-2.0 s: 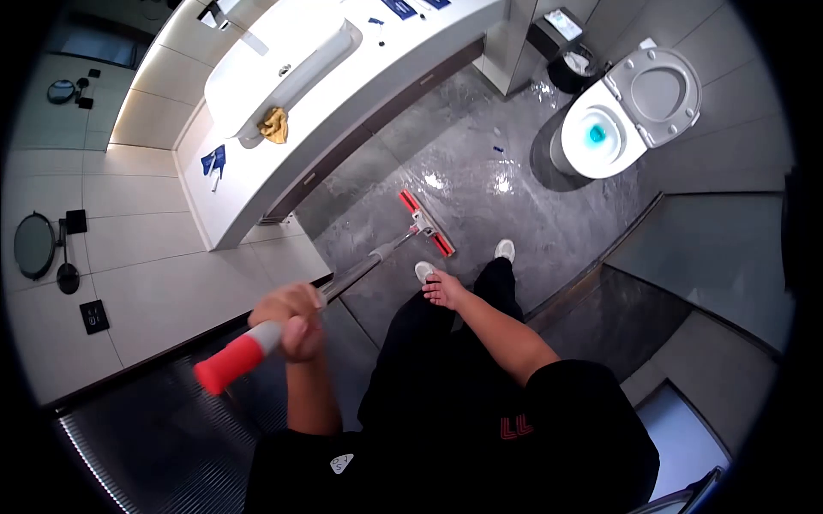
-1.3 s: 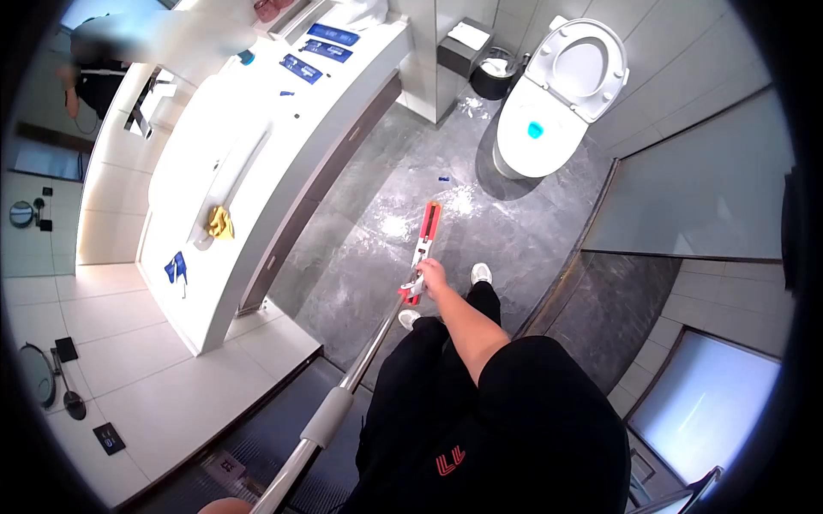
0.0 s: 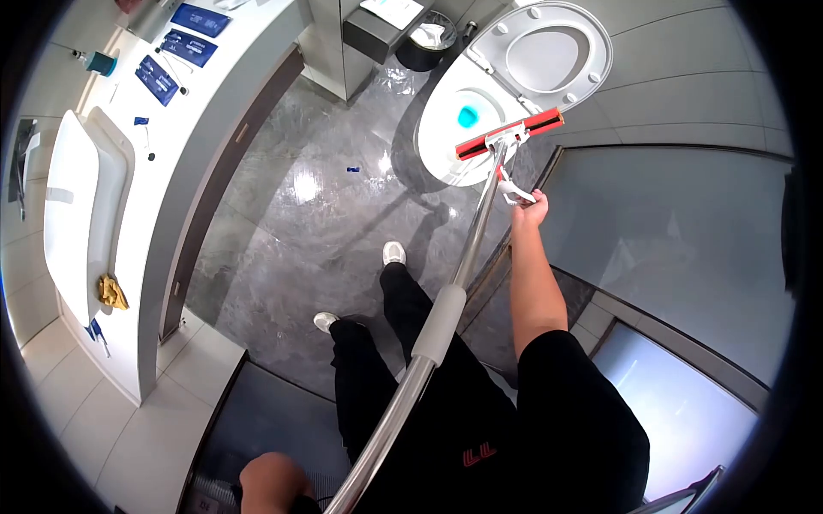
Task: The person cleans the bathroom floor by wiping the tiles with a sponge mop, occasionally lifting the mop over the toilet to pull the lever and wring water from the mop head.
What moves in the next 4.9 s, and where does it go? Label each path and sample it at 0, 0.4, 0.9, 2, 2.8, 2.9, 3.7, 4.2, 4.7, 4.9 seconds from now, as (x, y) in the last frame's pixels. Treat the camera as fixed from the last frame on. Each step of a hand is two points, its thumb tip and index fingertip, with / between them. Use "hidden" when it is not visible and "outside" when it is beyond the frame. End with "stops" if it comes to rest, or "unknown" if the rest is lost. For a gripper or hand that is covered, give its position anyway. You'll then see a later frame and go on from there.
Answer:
red sponge mop with metal handle: (440, 321) (433, 314) (421, 312) (362, 340) (245, 505) outside (237, 477) (209, 427) (245, 368) (276, 335)
right hand: (535, 193)/(536, 190) (522, 219)/(523, 214) (509, 225)/(509, 225) (508, 131)/(503, 140) (263, 423)/(266, 427) (248, 450)/(254, 455) (258, 461)/(260, 459) (233, 422)/(234, 415) (276, 358)/(289, 359) (304, 335)/(324, 334)

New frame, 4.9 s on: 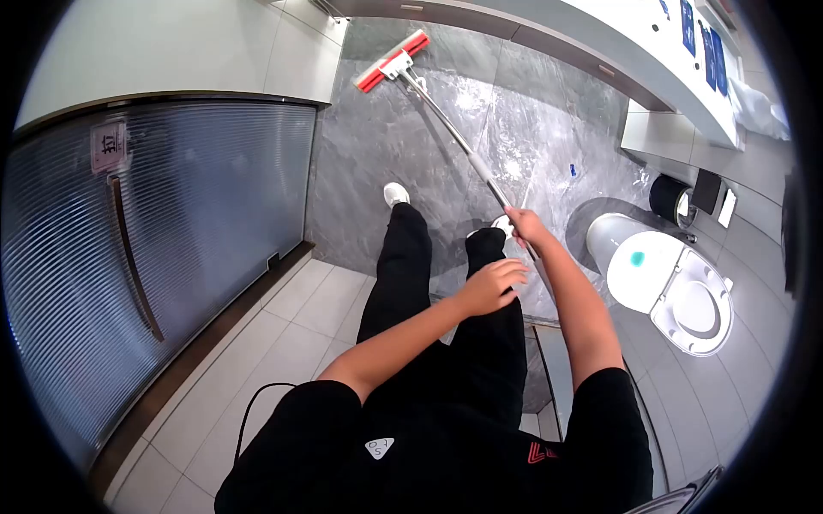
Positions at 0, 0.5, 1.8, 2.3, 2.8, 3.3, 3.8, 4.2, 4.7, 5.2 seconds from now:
red sponge mop with metal handle: (480, 167) (539, 261) (442, 209) (514, 298) (462, 239) (408, 136) (427, 288) (464, 234) (486, 223) (451, 296)
left hand: (515, 294)/(524, 282) (426, 281)/(433, 274) (432, 176)/(431, 183) (511, 273)/(509, 280) (462, 206)/(460, 216) (413, 107)/(410, 109) (439, 265)/(433, 263) (477, 206)/(471, 205) (495, 197)/(489, 180) (463, 277)/(462, 260)
right hand: (506, 206)/(511, 227) (568, 321)/(568, 338) (449, 232)/(451, 242) (526, 336)/(526, 344) (470, 295)/(474, 302) (408, 166)/(404, 175) (418, 342)/(415, 352) (453, 284)/(448, 293) (476, 260)/(469, 267) (426, 344)/(420, 350)

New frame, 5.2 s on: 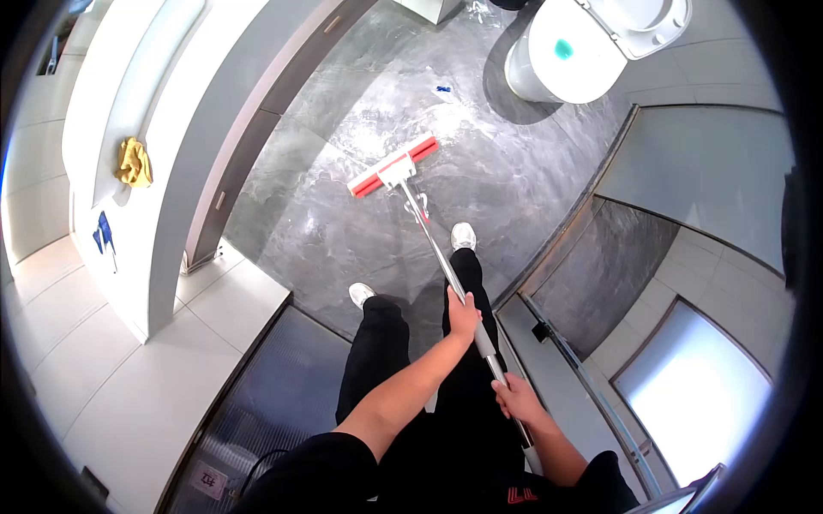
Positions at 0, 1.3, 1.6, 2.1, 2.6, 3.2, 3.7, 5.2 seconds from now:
red sponge mop with metal handle: (476, 324) (414, 260) (353, 327) (342, 319) (427, 281) (465, 264) (367, 334) (391, 337)
left hand: (471, 294)/(456, 283) (425, 232)/(423, 199) (367, 305)/(365, 270) (322, 421)/(305, 400) (372, 397)/(361, 388) (420, 365)/(412, 368) (308, 441)/(298, 439) (324, 424)/(314, 425)
right hand: (495, 383)/(498, 390) (399, 288)/(392, 306) (327, 357)/(322, 374) (332, 316)/(324, 336) (441, 236)/(435, 253) (471, 225)/(469, 234) (373, 298)/(374, 305) (395, 313)/(401, 311)

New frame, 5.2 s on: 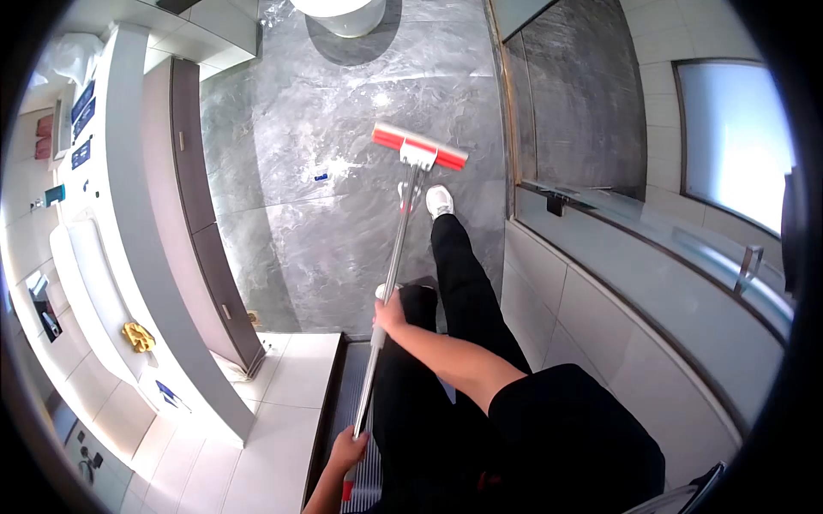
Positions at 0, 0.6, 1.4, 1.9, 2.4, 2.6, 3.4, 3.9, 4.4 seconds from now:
red sponge mop with metal handle: (382, 324) (445, 174) (383, 287) (360, 327) (366, 225) (332, 275) (319, 342) (275, 341) (190, 366)
left hand: (366, 434)/(361, 439) (454, 285)/(447, 297) (348, 390)/(340, 391) (318, 432)/(306, 425) (337, 322)/(334, 321) (301, 381)/(298, 378) (261, 419)/(252, 405) (191, 439)/(192, 423) (133, 452)/(138, 454)
right hand: (376, 300)/(384, 293) (435, 142)/(440, 142) (390, 259)/(399, 253) (367, 303)/(372, 299) (380, 183)/(386, 183) (343, 244)/(353, 241) (353, 296)/(354, 299) (333, 288)/(335, 287) (236, 318)/(237, 319)

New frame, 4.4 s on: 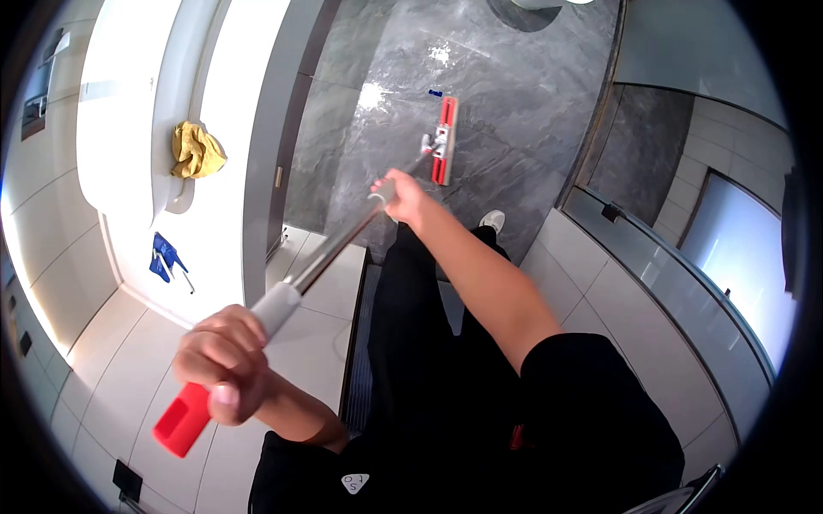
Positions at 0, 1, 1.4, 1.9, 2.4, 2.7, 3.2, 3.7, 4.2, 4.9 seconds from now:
red sponge mop with metal handle: (375, 203) (541, 150) (487, 225) (459, 292) (496, 189) (471, 133) (426, 221) (418, 328) (379, 326) (511, 202)
left hand: (232, 384)/(227, 384) (546, 292)/(535, 298) (469, 390)/(464, 392) (449, 456)/(445, 452) (536, 344)/(529, 347) (538, 259)/(531, 265) (479, 364)/(474, 366) (458, 451)/(452, 451) (476, 431)/(457, 433) (495, 350)/(493, 342)
right hand: (382, 175)/(381, 177) (522, 125)/(522, 127) (476, 184)/(476, 183) (449, 234)/(450, 236) (479, 134)/(480, 137) (451, 84)/(451, 87) (419, 179)/(422, 169) (416, 275)/(420, 250) (363, 264)/(362, 258) (520, 206)/(537, 208)

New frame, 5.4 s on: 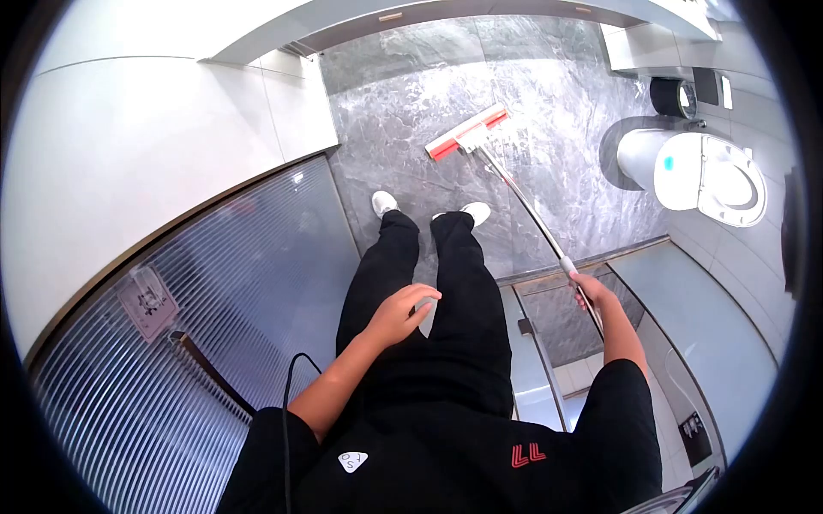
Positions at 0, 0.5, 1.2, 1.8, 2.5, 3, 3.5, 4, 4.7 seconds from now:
red sponge mop with metal handle: (566, 263) (536, 268) (477, 245) (590, 204) (613, 257) (601, 259) (627, 254) (576, 236) (570, 220)
left hand: (431, 304)/(438, 296) (407, 320)/(415, 311) (470, 340)/(475, 330) (474, 363)/(481, 356) unknown
right hand: (571, 273)/(570, 289) (536, 288)/(539, 283) (478, 257)/(487, 261) (572, 202)/(580, 209) (621, 271)/(625, 258) (608, 274)/(612, 261) (634, 269)/(634, 255) (572, 243)/(576, 237) (562, 223)/(557, 215)

